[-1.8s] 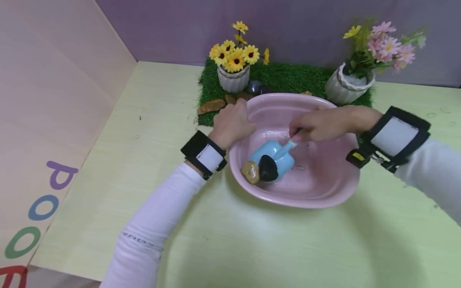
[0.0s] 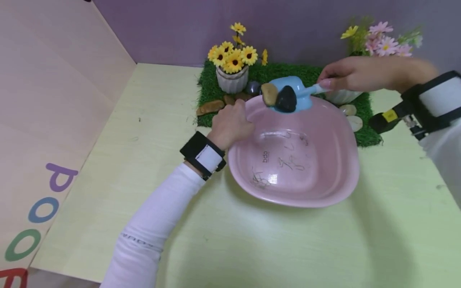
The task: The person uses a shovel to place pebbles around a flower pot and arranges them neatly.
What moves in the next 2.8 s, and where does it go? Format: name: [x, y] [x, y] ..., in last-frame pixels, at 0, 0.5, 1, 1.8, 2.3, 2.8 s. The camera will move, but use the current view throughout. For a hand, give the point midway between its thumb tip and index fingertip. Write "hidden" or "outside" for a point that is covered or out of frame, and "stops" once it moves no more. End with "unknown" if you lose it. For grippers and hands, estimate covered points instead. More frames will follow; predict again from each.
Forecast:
light blue shovel: [291, 94] [295, 70] [303, 67] [302, 80] [299, 88] hidden
black pebble: [286, 98] [288, 73] [295, 69] [295, 82] [286, 91] [283, 90]
tan pebble: [269, 94] [274, 66] [284, 61] [284, 77] [274, 91] [274, 91]
right hand: [318, 86] [325, 67] [331, 68] [329, 77] [326, 90] unknown

